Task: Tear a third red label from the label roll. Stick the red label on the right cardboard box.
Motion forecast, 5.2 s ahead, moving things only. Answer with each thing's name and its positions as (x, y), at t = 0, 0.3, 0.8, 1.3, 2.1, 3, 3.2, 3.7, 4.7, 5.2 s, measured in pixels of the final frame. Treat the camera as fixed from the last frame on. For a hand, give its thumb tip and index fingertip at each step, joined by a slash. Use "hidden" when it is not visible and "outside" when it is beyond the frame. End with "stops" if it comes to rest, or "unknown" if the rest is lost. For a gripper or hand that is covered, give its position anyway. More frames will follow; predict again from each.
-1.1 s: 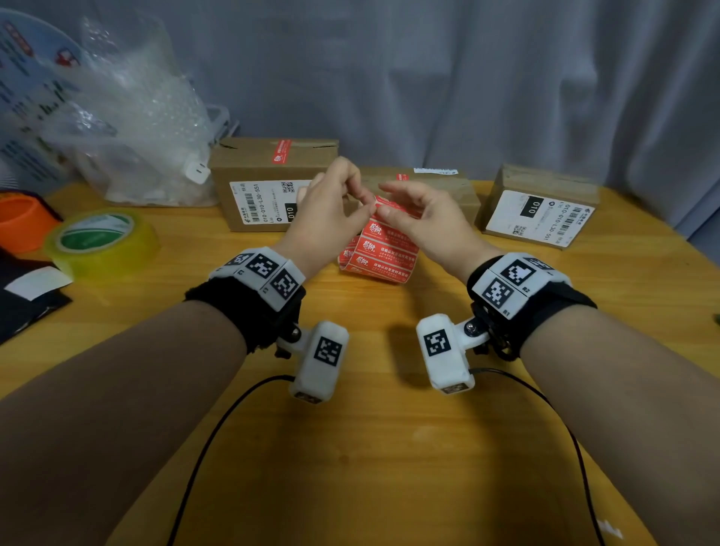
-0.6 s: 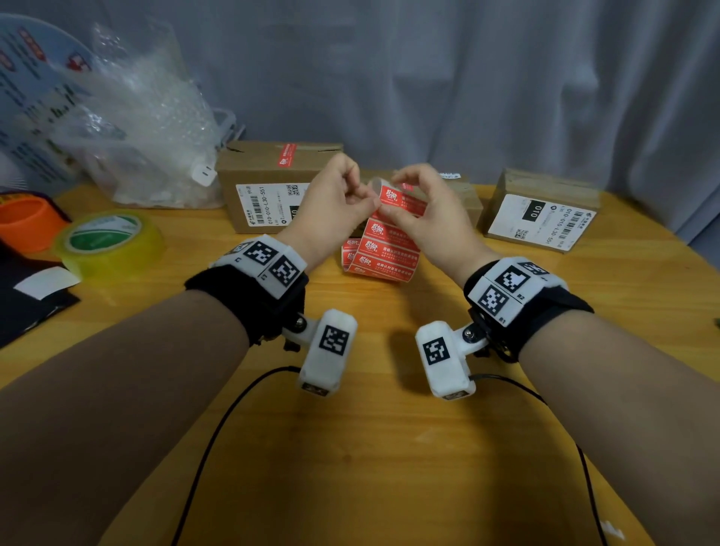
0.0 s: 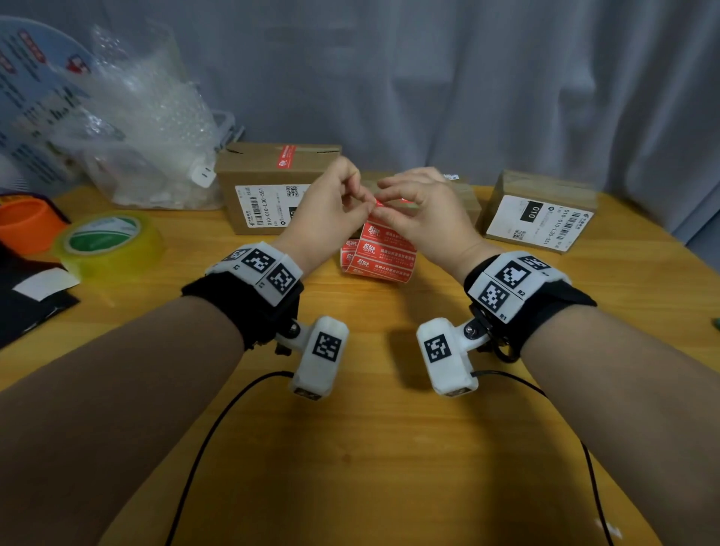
roll of red labels: (380, 252) (381, 252) (382, 248) (362, 244) (386, 280) stops
red label: (390, 208) (383, 206) (389, 197) (473, 179) (384, 203) (403, 186) (414, 174) (523, 163) (544, 195) (539, 201)
left hand: (371, 200)/(359, 190) (372, 199)/(353, 192) (368, 197)/(351, 193) (319, 219)/(311, 209) (371, 189)/(368, 212) (399, 191)/(393, 210) (415, 177)/(415, 189) (516, 169)/(488, 154) (522, 234)/(531, 171) (518, 234)/(526, 172)
right hand: (370, 203)/(375, 193) (375, 202)/(376, 195) (397, 183)/(396, 189) (483, 179)/(478, 181) (399, 205)/(404, 201) (408, 204)/(408, 198) (424, 204)/(422, 191) (528, 155)/(530, 160) (538, 185)/(548, 197) (537, 197)/(538, 204)

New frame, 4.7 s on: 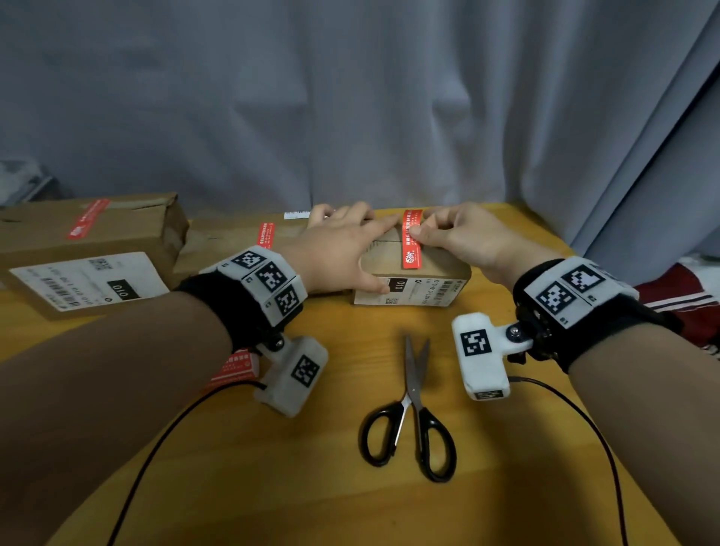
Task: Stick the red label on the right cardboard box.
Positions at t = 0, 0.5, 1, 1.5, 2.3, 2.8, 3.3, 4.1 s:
red label: (412, 239) (410, 245) (408, 245) (409, 253) (405, 254) (396, 235) (400, 242) (393, 225)
left hand: (395, 285)/(401, 207) (392, 284)/(396, 209) (391, 282)/(391, 209) (393, 289)/(382, 207) (393, 284)/(380, 208) (391, 274)/(371, 211) (391, 275)/(370, 216) (380, 261)/(373, 205)
right hand: (404, 228)/(416, 241) (405, 241)/(412, 246) (393, 257)/(415, 244) (386, 215)/(421, 224) (404, 243)/(390, 223) (394, 274)/(393, 232) (386, 276)/(383, 223) (383, 269)/(384, 200)

